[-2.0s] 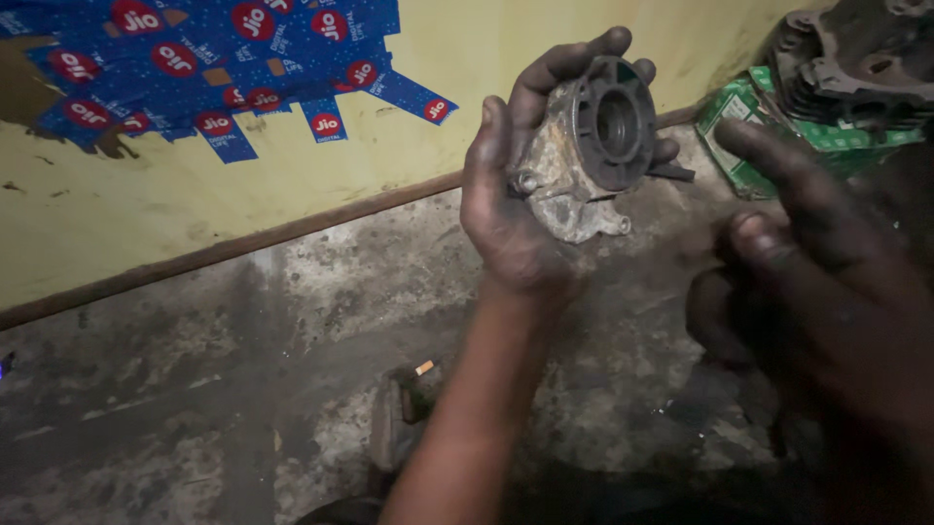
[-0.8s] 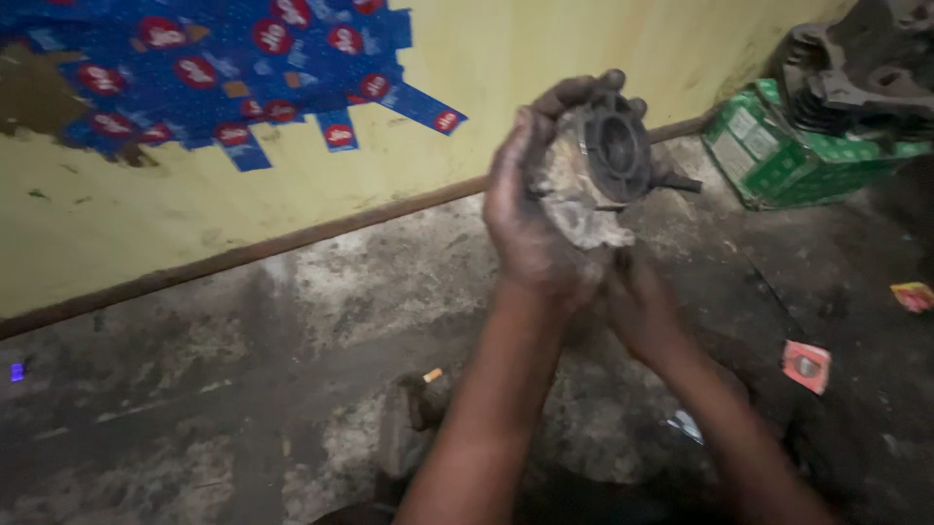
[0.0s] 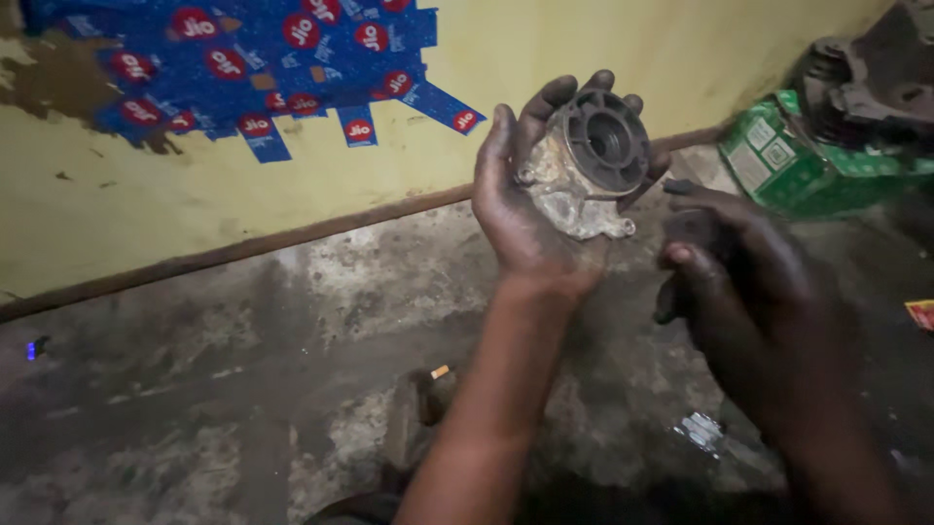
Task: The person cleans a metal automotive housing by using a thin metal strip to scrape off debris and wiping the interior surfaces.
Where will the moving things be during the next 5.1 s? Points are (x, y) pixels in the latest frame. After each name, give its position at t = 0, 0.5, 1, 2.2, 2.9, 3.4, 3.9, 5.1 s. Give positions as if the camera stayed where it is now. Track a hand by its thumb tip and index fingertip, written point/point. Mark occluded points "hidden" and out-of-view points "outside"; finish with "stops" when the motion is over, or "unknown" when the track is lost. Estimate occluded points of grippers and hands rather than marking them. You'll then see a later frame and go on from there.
round metal housing: (587, 165) (602, 168) (612, 178) (585, 186) (579, 185) (573, 200) (591, 208) (600, 212)
thin slotted metal strip: (652, 249) (654, 241) (621, 251) hidden (651, 223) (625, 220) (606, 248) (620, 261)
left hand: (496, 115)/(565, 88) (527, 121)/(598, 103) (541, 138)/(603, 121) (533, 161)/(563, 125) (518, 123)/(581, 121) (523, 147)/(580, 154) (551, 132)/(610, 139) (531, 149)/(603, 136)
right hand: (681, 257)/(679, 227) (662, 256)/(657, 282) (626, 266)/(638, 284) (631, 249)/(638, 254) (670, 252)/(652, 217) (657, 253)/(637, 197) (655, 275)/(623, 217) (653, 289)/(631, 232)

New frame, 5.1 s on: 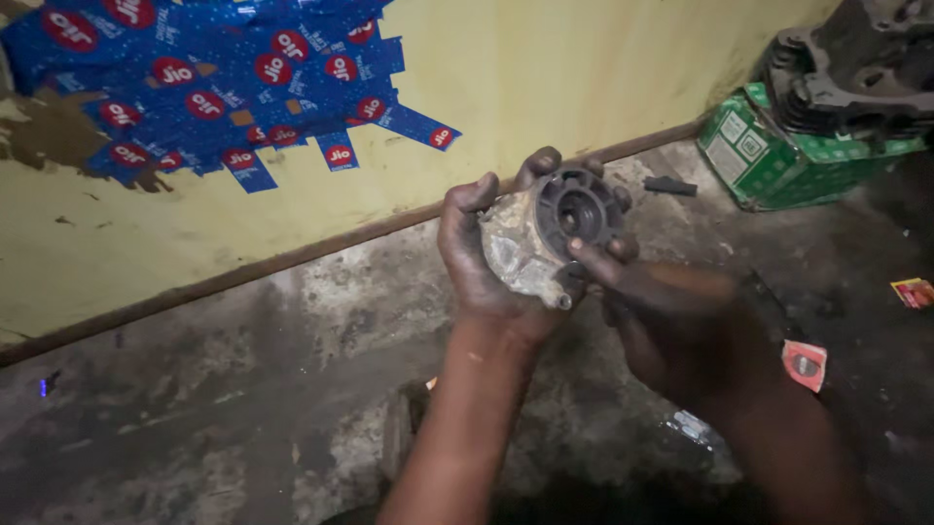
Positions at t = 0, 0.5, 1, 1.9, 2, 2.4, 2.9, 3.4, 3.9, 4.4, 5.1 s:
round metal housing: (546, 233) (553, 225) (555, 230) (562, 225) (564, 220) (589, 228) (610, 243) (580, 236) (565, 240) (568, 220) (549, 204)
thin slotted metal strip: (574, 277) (578, 265) (578, 273) (608, 267) (619, 241) (611, 243) (639, 218) (628, 232) (622, 245) (607, 240) (582, 256)
left hand: (474, 176)/(542, 160) (485, 163)/(559, 154) (492, 164)/(556, 156) (495, 162)/(549, 164) (490, 152)/(552, 150) (529, 156)/(581, 162) (579, 165)/(604, 173) (535, 161)/(568, 167) (521, 163)/(573, 174) (514, 154)/(580, 150) (483, 168)/(531, 142)
right hand: (609, 301)/(580, 249) (620, 288)/(586, 242) (616, 292)/(588, 242) (661, 295)/(605, 231) (671, 270)/(622, 208) (657, 266)/(621, 208) (651, 226)/(655, 184) (635, 262)/(650, 208) (617, 273)/(634, 213) (619, 267)/(612, 205) (605, 285)/(597, 231)

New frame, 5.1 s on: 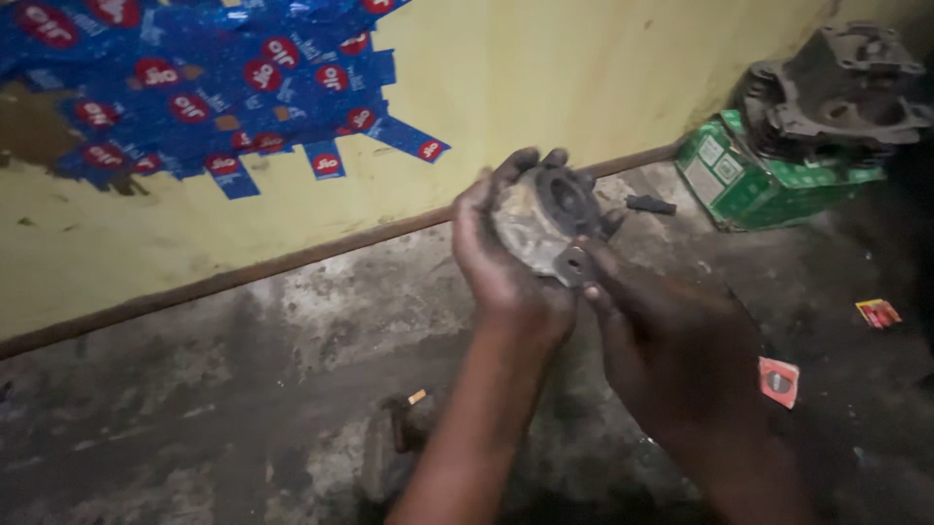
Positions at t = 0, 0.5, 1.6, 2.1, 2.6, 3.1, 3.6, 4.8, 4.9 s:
round metal housing: (543, 216) (546, 216) (557, 221) (571, 228) (594, 247) (572, 252) (568, 256) (572, 252) (570, 238)
thin slotted metal strip: (575, 268) (582, 263) (610, 260) (607, 267) (622, 258) (600, 255) (596, 257) (598, 253) (573, 273)
left hand: (479, 177)/(527, 154) (481, 204)/(524, 155) (500, 204)/(543, 153) (536, 220)/(566, 174) (541, 218)/(577, 188) (530, 225)/(564, 203) (526, 222)/(560, 202) (528, 199)/(574, 190) (519, 204)/(566, 192)
right hand: (598, 298)/(590, 243) (592, 301)/(595, 250) (623, 291)/(629, 245) (615, 298)/(624, 244) (628, 298)/(632, 237) (613, 284)/(614, 233) (609, 281)/(613, 230) (605, 286)/(610, 235) (595, 295)/(596, 249)

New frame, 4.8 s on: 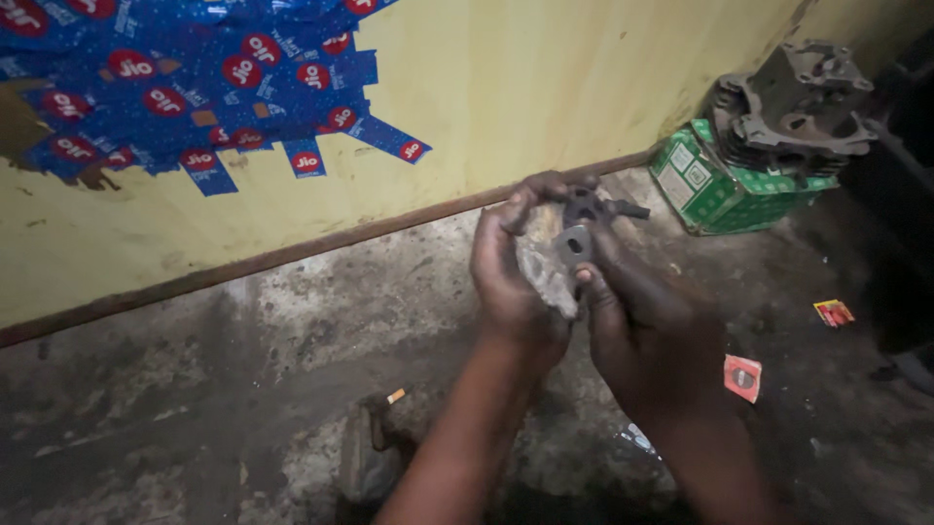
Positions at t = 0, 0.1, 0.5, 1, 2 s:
round metal housing: (552, 248) (550, 235) (566, 239) (567, 219) (475, 278)
thin slotted metal strip: (576, 249) (553, 269) (602, 246) (615, 244) hidden
left hand: (509, 197)/(553, 188) (500, 201)/(545, 190) (497, 181)/(576, 192) (514, 198)/(591, 174) (431, 234)/(477, 244)
right hand: (584, 281)/(588, 231) (574, 290)/(575, 245) (607, 278)/(615, 225) (621, 286)/(630, 210) (509, 405)/(506, 397)

